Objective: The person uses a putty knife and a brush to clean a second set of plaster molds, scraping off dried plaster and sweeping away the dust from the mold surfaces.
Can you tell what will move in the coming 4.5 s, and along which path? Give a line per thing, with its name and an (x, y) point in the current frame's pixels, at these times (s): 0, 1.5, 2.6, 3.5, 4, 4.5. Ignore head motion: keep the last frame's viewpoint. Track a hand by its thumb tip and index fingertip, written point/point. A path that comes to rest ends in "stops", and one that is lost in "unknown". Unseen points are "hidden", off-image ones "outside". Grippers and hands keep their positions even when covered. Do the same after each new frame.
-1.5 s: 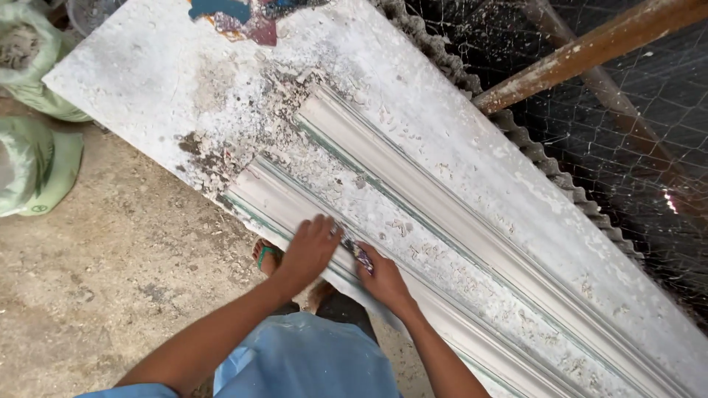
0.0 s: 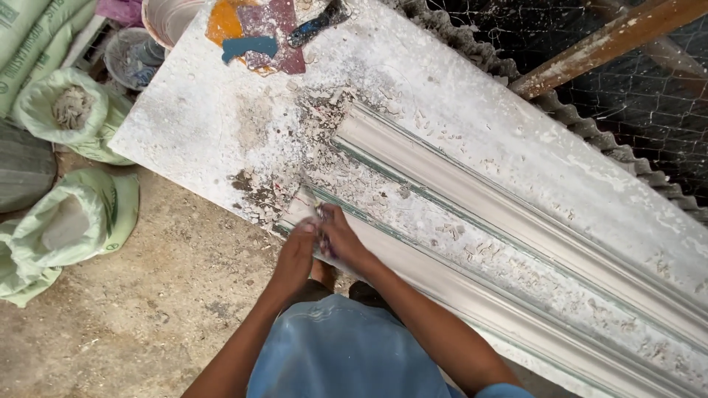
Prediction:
putty knife with purple handle: (321, 224) (426, 254) (429, 242) (426, 260) (548, 321) (520, 305)
left hand: (313, 225)/(322, 221) (388, 249)/(417, 257) (414, 241)/(419, 235) (391, 250)/(413, 261) (522, 307)/(531, 317) (495, 294)/(512, 305)
right hand: (318, 225)/(317, 210) (516, 325)/(559, 351) (509, 327)/(553, 350) (543, 347)/(583, 368) (538, 346)/(579, 369) (530, 343)/(575, 368)

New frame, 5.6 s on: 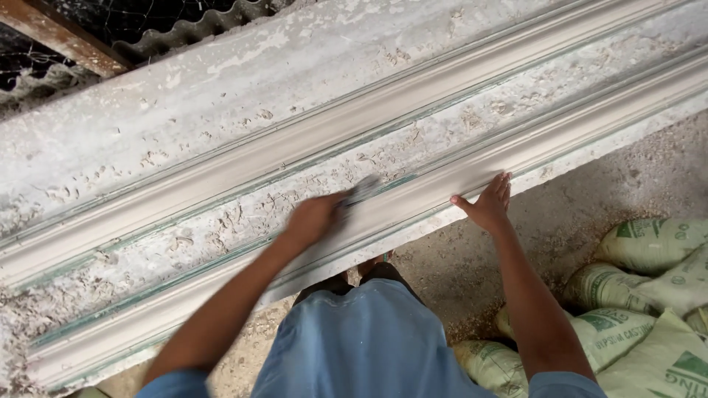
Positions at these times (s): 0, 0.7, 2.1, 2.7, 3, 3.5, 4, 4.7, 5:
putty knife with purple handle: (356, 192) (246, 244) (540, 123) (463, 148) (542, 122) (483, 157) (498, 139) (584, 89) (606, 90)
left hand: (339, 211)/(350, 194) (220, 266)/(227, 250) (522, 139)/(529, 132) (450, 166)/(457, 152) (524, 138)/(535, 128) (447, 174)/(466, 168) (473, 157)/(483, 149) (572, 104)/(569, 98) (594, 101)/(594, 95)
right hand: (448, 196)/(501, 175) (447, 199)/(499, 177) (522, 199)/(514, 178) (551, 147)/(600, 125) (556, 144)/(602, 124) (552, 147)/(600, 125) (553, 147)/(602, 123) (556, 144)/(602, 124) (648, 116)/(649, 107)

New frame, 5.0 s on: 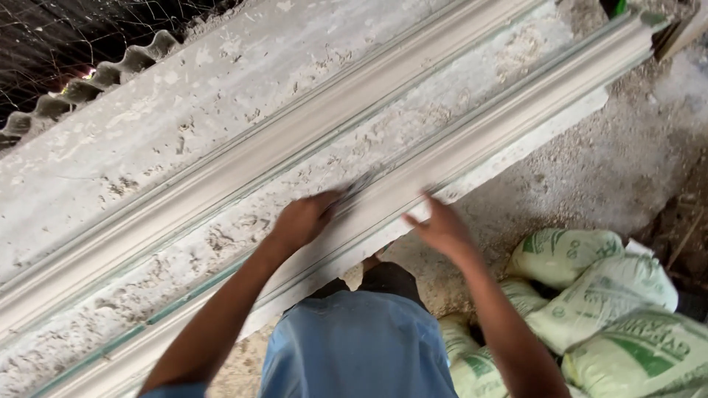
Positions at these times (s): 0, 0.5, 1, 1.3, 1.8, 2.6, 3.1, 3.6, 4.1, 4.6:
putty knife with purple handle: (352, 191) (322, 221) (287, 242) (378, 183) (302, 215) (321, 204) (413, 154) (389, 177) (410, 157) (415, 144)
left hand: (334, 209)/(344, 196) (283, 255)/(309, 236) (244, 277)/(273, 258) (344, 205)/(366, 198) (289, 239)/(292, 224) (304, 227)/(311, 217) (404, 167)/(416, 156) (357, 204)/(380, 190) (399, 167)/(405, 159) (401, 163)/(401, 154)
right hand: (401, 215)/(421, 192) (437, 179)/(490, 146) (436, 182)/(490, 148) (434, 182)/(489, 146) (430, 186)/(484, 152) (430, 186)/(482, 154) (430, 183)/(481, 152) (428, 185)/(481, 153) (427, 185)/(478, 155) (424, 187)/(475, 157)

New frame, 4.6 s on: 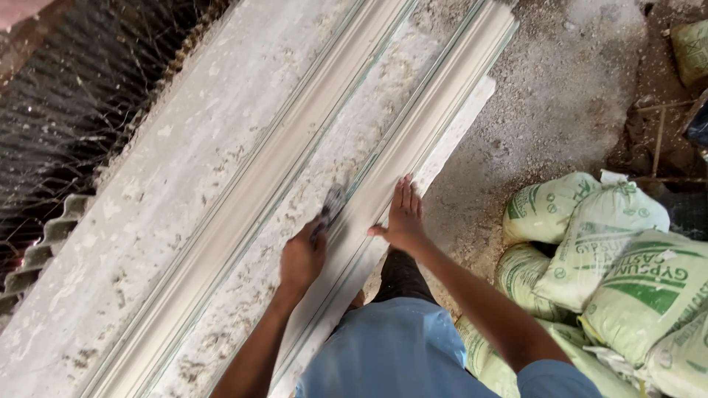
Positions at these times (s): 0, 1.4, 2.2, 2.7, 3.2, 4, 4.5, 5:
putty knife with purple handle: (329, 209) (366, 173) (372, 165) (447, 53) (451, 64) (385, 135) outside (473, 4)
left hand: (321, 234)/(321, 222) (347, 208)/(356, 192) (346, 196)/(362, 181) (433, 81)/(444, 71) (432, 93)/(442, 78) (383, 157)/(374, 147) (474, 19)/(473, 14) (467, 24)/(467, 16)
right hand: (363, 234)/(399, 185) (453, 90)/(482, 50) (450, 93)/(482, 49) (449, 100)/(482, 50) (451, 100)/(482, 53) (448, 102)/(478, 57) (448, 104)/(478, 54) (446, 106)/(474, 63)

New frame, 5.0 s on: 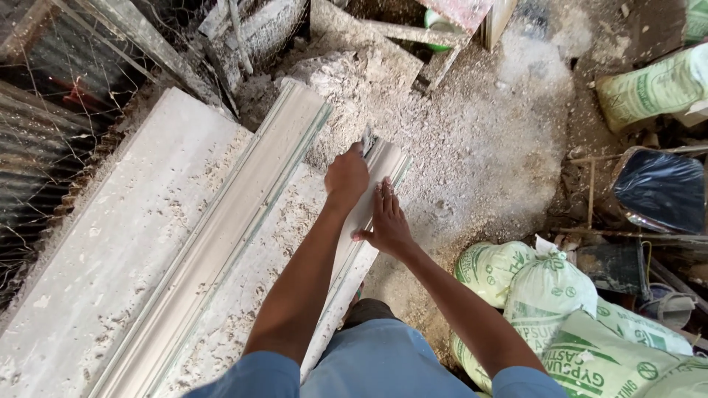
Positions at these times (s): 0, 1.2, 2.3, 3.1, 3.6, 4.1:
putty knife with purple handle: (365, 140) (358, 132) (312, 190) (312, 331) (294, 356) (316, 316)
left hand: (360, 162)/(362, 149) (345, 158)/(353, 143) (305, 205)/(314, 207) (308, 366)/(309, 343) (287, 395)/(287, 374) (307, 351)/(310, 328)
right hand: (349, 241)/(376, 191) (350, 243)/(376, 191) (349, 239)/(377, 188) (365, 251)/(390, 228) (370, 289)/(375, 277) (396, 231)/(396, 225)

